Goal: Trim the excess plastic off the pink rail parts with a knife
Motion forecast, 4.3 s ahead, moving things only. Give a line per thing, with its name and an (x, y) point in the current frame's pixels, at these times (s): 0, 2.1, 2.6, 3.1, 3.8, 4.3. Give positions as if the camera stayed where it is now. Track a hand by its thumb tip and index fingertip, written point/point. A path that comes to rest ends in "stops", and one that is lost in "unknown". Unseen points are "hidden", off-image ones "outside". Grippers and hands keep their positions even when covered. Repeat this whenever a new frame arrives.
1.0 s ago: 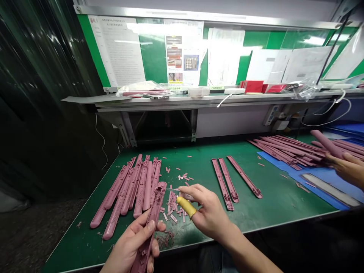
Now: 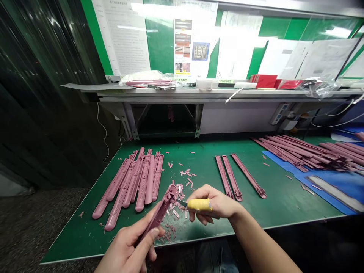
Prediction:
small trimming knife: (187, 205) (177, 189) (169, 186) outside (169, 180) outside
pink plastic rail: (151, 227) (143, 225) (149, 234) (141, 220) (149, 232) (136, 220)
left hand: (160, 228)/(158, 206) (152, 224)/(147, 206) (153, 209)/(157, 212) (141, 173)/(146, 178) (156, 201)/(156, 192) (141, 175)/(142, 168)
right hand: (190, 206)/(186, 212) (178, 201)/(172, 197) (157, 198)/(172, 192) outside (157, 196)/(172, 187) outside

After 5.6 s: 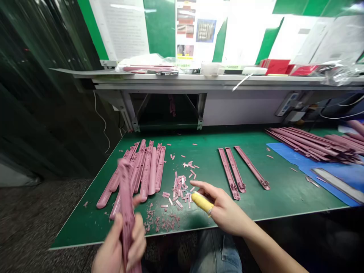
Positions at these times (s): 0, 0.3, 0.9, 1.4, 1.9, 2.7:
small trimming knife: (195, 191) (163, 225) (170, 207) (189, 203) (173, 205) (173, 204)
pink plastic rail: (129, 220) (94, 181) (81, 193) (130, 203) (113, 192) (109, 245)
left hand: (125, 216)/(139, 202) (114, 209)/(129, 174) (93, 219)/(119, 177) (149, 218)/(165, 206) (135, 212)/(161, 203) (139, 239)/(149, 211)
right hand: (195, 199)/(188, 186) (164, 233)/(162, 226) (171, 214)/(166, 215) (171, 224)/(172, 222) (162, 230)/(174, 210) (172, 210)/(178, 214)

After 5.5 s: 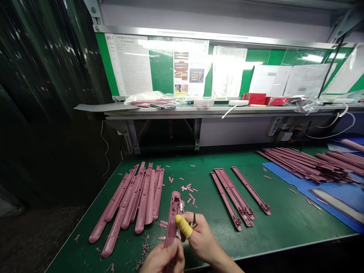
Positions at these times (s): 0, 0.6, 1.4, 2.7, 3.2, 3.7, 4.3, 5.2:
small trimming knife: (194, 221) (173, 211) (182, 222) (171, 229) (171, 231) (170, 207) (165, 206) (164, 194)
pink plastic rail: (171, 231) (144, 252) (148, 254) (96, 227) (118, 240) (139, 253) (144, 263) (146, 250)
left hand: (176, 234)/(178, 257) (153, 236)/(152, 231) (159, 245)/(159, 238) (111, 244)/(145, 228) unknown
right hand: (175, 222)/(175, 229) (174, 223)/(170, 211) (181, 235)/(174, 227) (165, 230)/(174, 229) (170, 227)/(175, 231) (172, 219)/(167, 213) (158, 216)/(170, 212) (154, 212)/(167, 200)

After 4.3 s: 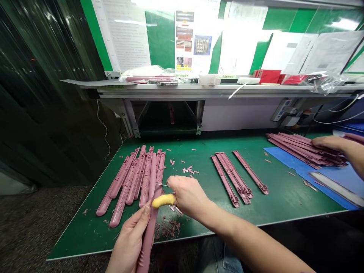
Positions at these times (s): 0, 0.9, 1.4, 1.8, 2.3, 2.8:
small trimming knife: (167, 185) (166, 175) (144, 260) (171, 178) (166, 199) (217, 196)
pink plastic rail: (148, 235) (147, 224) (141, 238) (148, 225) (150, 234) (153, 222)
left hand: (155, 208)/(158, 203) (156, 200)/(153, 191) (148, 180)/(147, 176) (151, 195)/(153, 195) (154, 204)/(155, 194) (167, 229)/(161, 205)
right hand: (160, 194)/(173, 191) (156, 191)/(169, 180) outside/(156, 258) (156, 209)/(168, 189) (160, 204)/(175, 202) (205, 200)/(209, 208)

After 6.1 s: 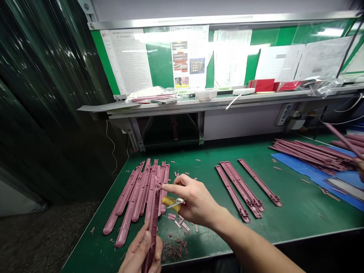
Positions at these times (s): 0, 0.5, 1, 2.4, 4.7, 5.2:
small trimming knife: (176, 203) (183, 218) (193, 236) (176, 229) (185, 145) (192, 226)
pink plastic rail: hidden (147, 229) (140, 241) hidden hidden (235, 193)
pink plastic rail: (175, 129) (175, 129) (175, 129) (175, 129) (175, 129) (158, 212)
right hand: (168, 202)/(162, 190) (168, 238)/(175, 224) (180, 271)/(178, 260) (174, 233)/(181, 235) (179, 141)/(181, 141) (174, 219)/(178, 220)

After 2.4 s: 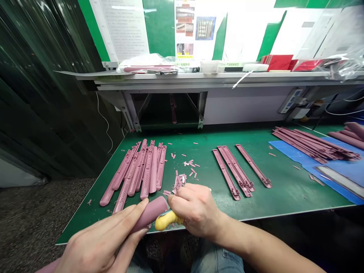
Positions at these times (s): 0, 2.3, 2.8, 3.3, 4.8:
small trimming knife: (171, 205) (183, 126) (187, 202) (191, 195) (172, 208)
pink plastic rail: (173, 111) (173, 111) (154, 189) (169, 207) (107, 220)
right hand: (168, 208)/(175, 209) (178, 121)/(180, 122) (169, 195)/(172, 197) (168, 198)/(170, 205) (170, 218)/(157, 200)

